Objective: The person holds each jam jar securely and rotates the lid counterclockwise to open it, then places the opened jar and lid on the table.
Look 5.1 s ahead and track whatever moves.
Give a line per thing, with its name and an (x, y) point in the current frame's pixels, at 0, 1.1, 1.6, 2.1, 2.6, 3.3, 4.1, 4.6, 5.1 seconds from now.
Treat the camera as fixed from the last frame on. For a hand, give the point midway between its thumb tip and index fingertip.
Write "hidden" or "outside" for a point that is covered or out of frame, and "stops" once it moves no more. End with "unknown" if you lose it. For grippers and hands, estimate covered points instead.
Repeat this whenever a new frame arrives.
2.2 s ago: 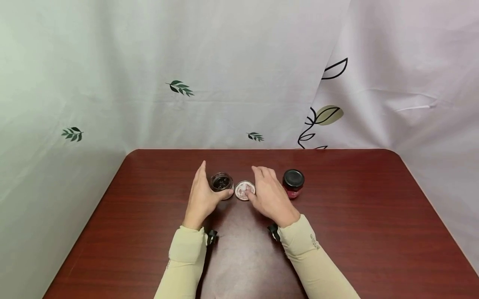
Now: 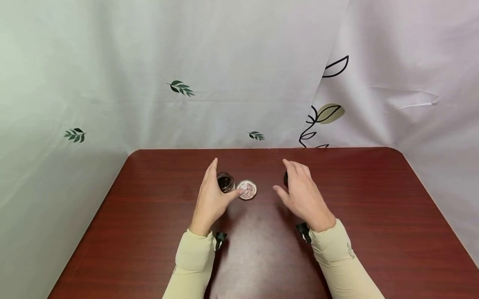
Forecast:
left hand: (225, 173) (257, 176) (268, 180) (278, 184) (286, 186) stops
right hand: (278, 174) (286, 173) stops

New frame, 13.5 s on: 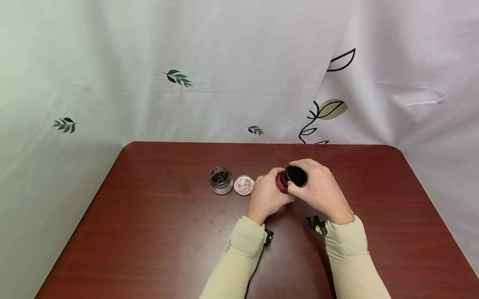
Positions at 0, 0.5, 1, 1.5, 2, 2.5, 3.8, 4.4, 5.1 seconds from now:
right hand: (289, 174) (289, 175) (289, 176) (289, 175) (289, 173) (290, 172) (296, 170) (299, 170) (300, 170)

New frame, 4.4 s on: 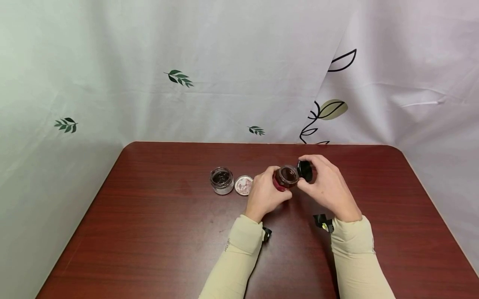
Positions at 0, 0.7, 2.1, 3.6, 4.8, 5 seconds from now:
black jar lid with white inside: (305, 171) (306, 172) (307, 175) (300, 184) stops
right hand: (300, 170) (302, 170) (304, 175) (298, 183) (302, 187) (301, 187)

